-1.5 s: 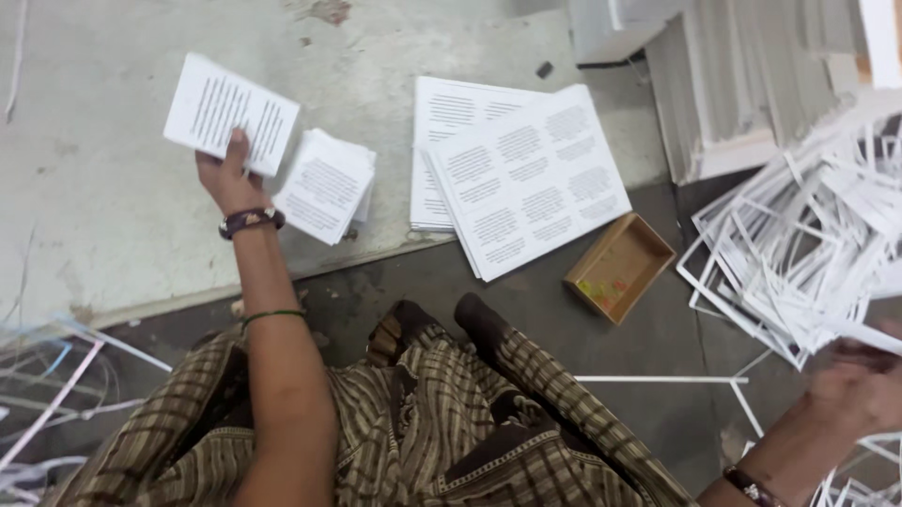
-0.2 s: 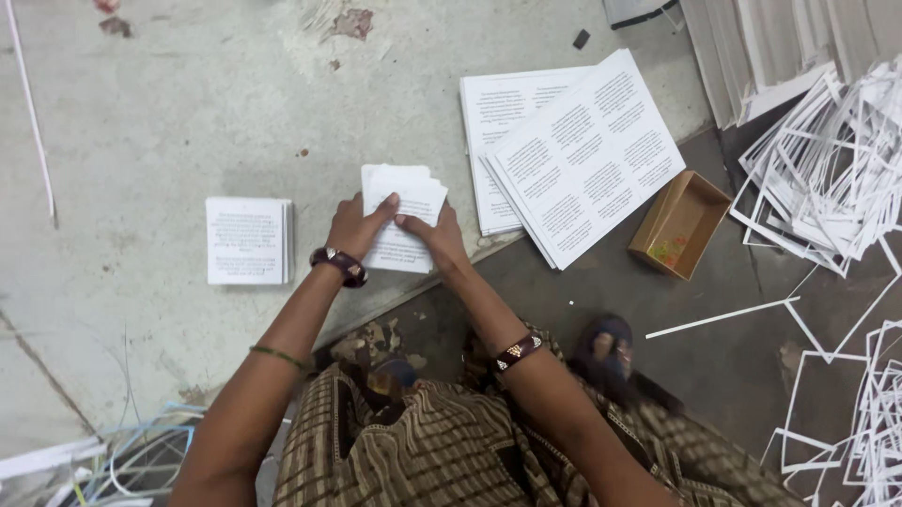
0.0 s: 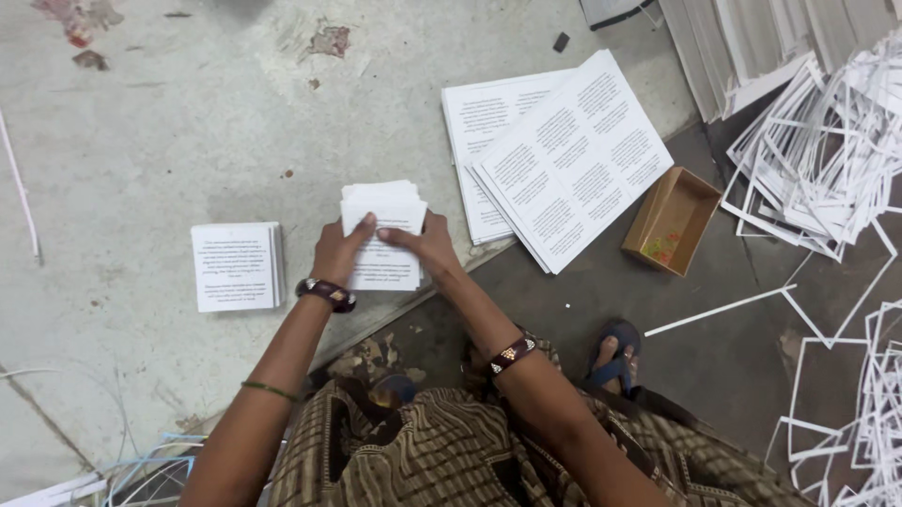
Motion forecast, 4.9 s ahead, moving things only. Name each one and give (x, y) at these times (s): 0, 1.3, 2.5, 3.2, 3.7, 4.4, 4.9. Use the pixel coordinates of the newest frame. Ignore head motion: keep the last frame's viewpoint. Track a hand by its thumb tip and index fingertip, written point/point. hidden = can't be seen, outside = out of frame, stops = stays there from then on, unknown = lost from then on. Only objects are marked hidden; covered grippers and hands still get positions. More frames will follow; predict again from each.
thick stack of printed cards: (383, 235) (392, 223) (382, 223) (375, 221) (381, 215) (390, 228) (393, 217)
left hand: (370, 217)/(370, 225) (378, 210)/(331, 173) (365, 207)/(350, 186) (363, 208)/(331, 170) (363, 213)/(313, 174) (332, 235)/(345, 194) (357, 206)/(352, 188)
right hand: (384, 234)/(394, 215) (450, 201)/(448, 154) (405, 267)/(383, 180) (371, 258)/(374, 171) (425, 212)/(418, 154) (445, 200)/(414, 179) (409, 258)/(405, 161)

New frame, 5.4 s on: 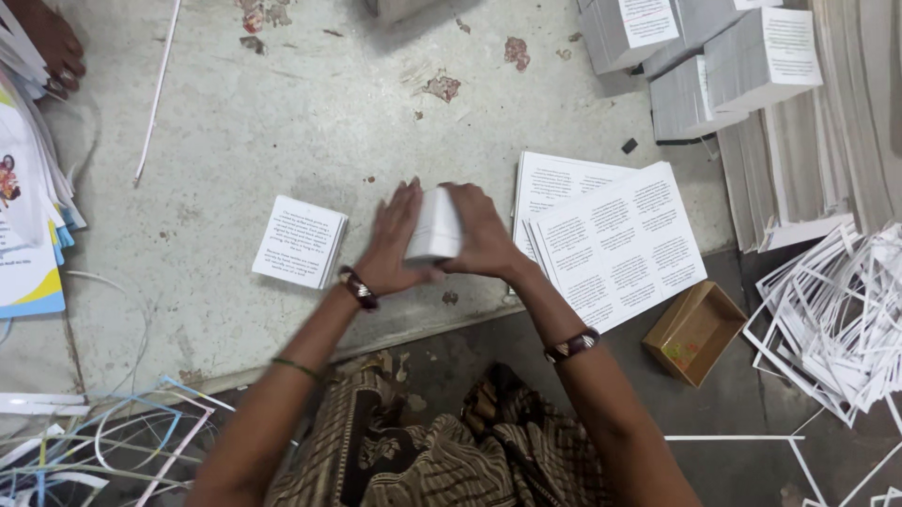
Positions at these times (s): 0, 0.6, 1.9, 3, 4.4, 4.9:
thick stack of printed cards: (434, 225) (440, 254) (444, 244) (420, 233) (581, 312) (569, 326)
left hand: (437, 269)/(413, 184) (426, 285)/(421, 205) (431, 276)/(416, 205) (401, 268)/(408, 195) (575, 327)/(576, 293) (538, 323)/(563, 309)
right hand: (437, 267)/(442, 185) (441, 280)/(460, 217) (395, 315)/(426, 249) (411, 301)/(437, 238) (639, 341)/(639, 339) (634, 348)/(631, 345)

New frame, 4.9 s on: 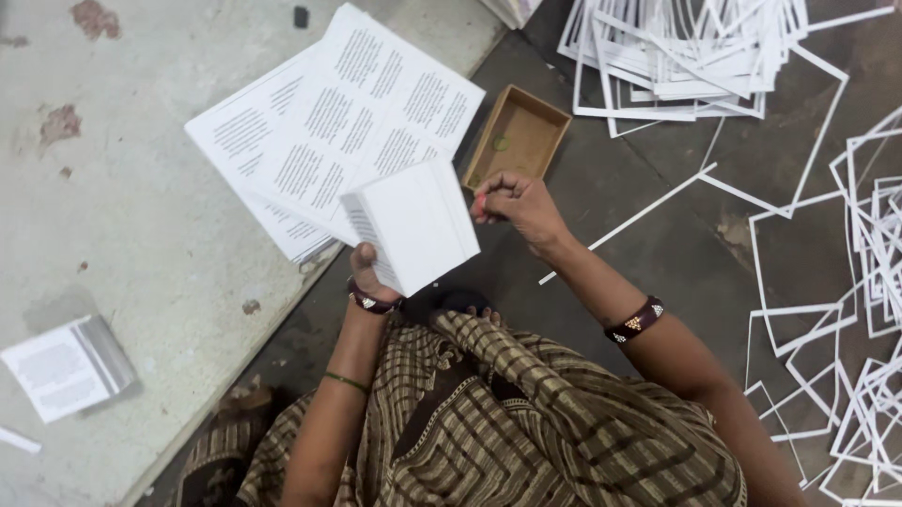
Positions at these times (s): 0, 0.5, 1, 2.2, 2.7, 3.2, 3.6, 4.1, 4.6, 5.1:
thick stack of printed cards: (411, 225) (444, 232) (447, 225) (401, 200) outside outside hidden hidden hidden hidden
stack of large printed sheets: (364, 127) (364, 127) (364, 127) (364, 127) (364, 127) (364, 127) (364, 127) (371, 130) (341, 138) (331, 139)
red rubber band: (481, 204) hidden hidden (430, 201) hidden hidden hidden hidden hidden hidden
left hand: (373, 249)/(399, 213) (408, 250)/(437, 219) (407, 244)/(439, 211) (385, 223)/(380, 164) outside outside (253, 201)/(251, 213) (375, 203)/(375, 221) (312, 199)/(297, 201) (291, 196)/(265, 199)
right hand: (486, 199)/(483, 198) (473, 223)/(467, 198) (482, 214)/(472, 203) (470, 177)/(460, 168) (501, 212)/(491, 207) (502, 203)/(494, 202) (473, 168)/(470, 150) (464, 75)/(463, 55) (458, 121)/(459, 104) (441, 114)/(449, 89)

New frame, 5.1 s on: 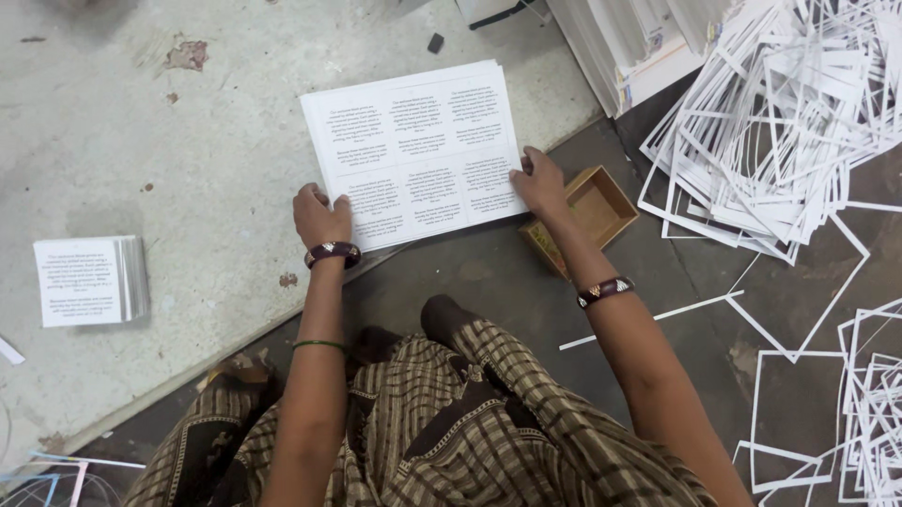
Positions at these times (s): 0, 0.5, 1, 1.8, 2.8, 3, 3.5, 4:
stack of large printed sheets: (416, 156) (413, 150) (417, 146) (417, 161) (416, 167) (422, 166) (436, 200) (437, 206)
left hand: (346, 192)/(321, 185) (344, 186)/(324, 187) (345, 191)/(323, 181) (314, 159)/(307, 181) (353, 176)/(359, 162) (350, 188)/(352, 167) (355, 229)/(352, 205) (357, 252)/(355, 229)
right hand: (507, 167)/(521, 148) (495, 146)/(504, 139) (489, 141)/(490, 137) (497, 149)/(487, 156) (495, 183)/(489, 169) (502, 180)/(497, 164) (506, 196)/(502, 176) (520, 214)/(517, 187)

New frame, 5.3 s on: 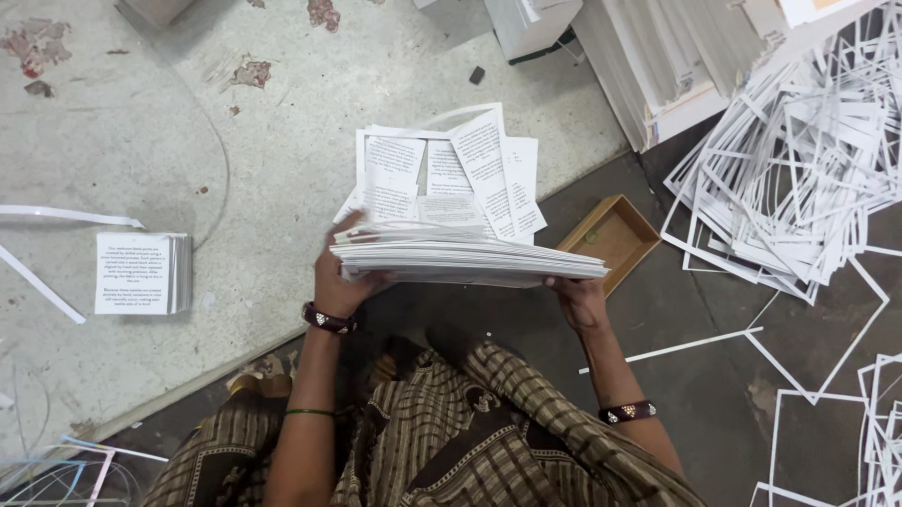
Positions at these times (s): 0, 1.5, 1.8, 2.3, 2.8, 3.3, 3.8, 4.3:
stack of large printed sheets: (465, 256) (461, 220) (452, 251) (458, 258) (447, 245) (442, 248) stops
left hand: (392, 272)/(377, 236) (381, 239)/(376, 222) (382, 234)/(381, 231) (400, 227)/(403, 227) (383, 221)/(364, 217) (464, 246)/(462, 210) (457, 236)/(454, 214) (504, 245)/(487, 232)
right hand: (549, 282)/(552, 262) (537, 240)/(537, 225) (516, 258)/(508, 236) (522, 270)/(490, 246) (513, 239)/(492, 235) (517, 243)/(493, 240) (511, 246)/(487, 243) (526, 230)/(548, 230)

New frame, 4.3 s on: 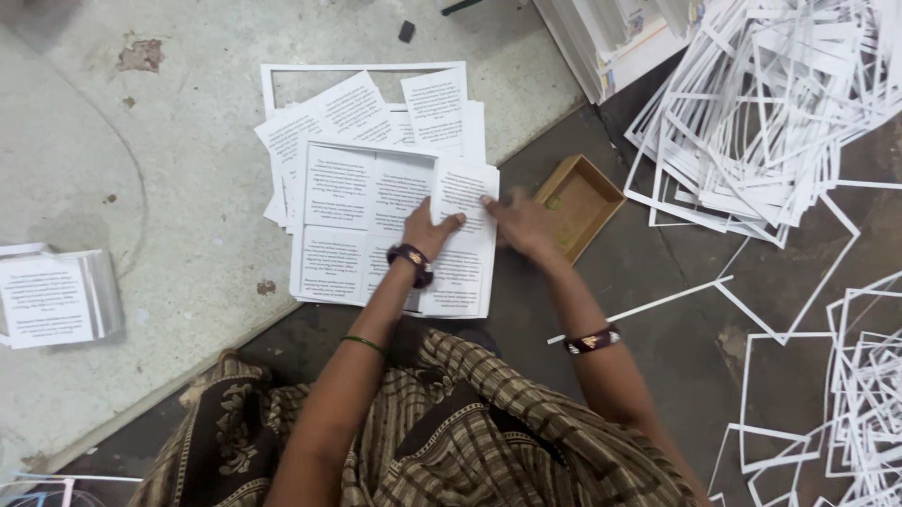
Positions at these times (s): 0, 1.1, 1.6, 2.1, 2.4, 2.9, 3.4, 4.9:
stack of large printed sheets: (396, 230) (392, 224) (386, 228) (391, 201) stops
small bunch of printed cards: hidden (462, 242) (455, 237) (371, 206) (377, 191) (413, 212) (431, 236) (77, 277)
left hand: (464, 215)/(447, 201) (459, 243)/(443, 229) (456, 241)/(440, 228) (357, 199)/(336, 179) (374, 189)/(348, 162) (384, 190)/(372, 167) (429, 221)/(421, 199) (85, 262)/(80, 250)
right hand: (484, 197)/(509, 193) (413, 177)/(417, 153) (426, 168)/(439, 162) (446, 148)/(447, 131) (417, 236)/(418, 198) (459, 231)/(453, 220) (440, 225)/(456, 196) (482, 231)/(477, 225)

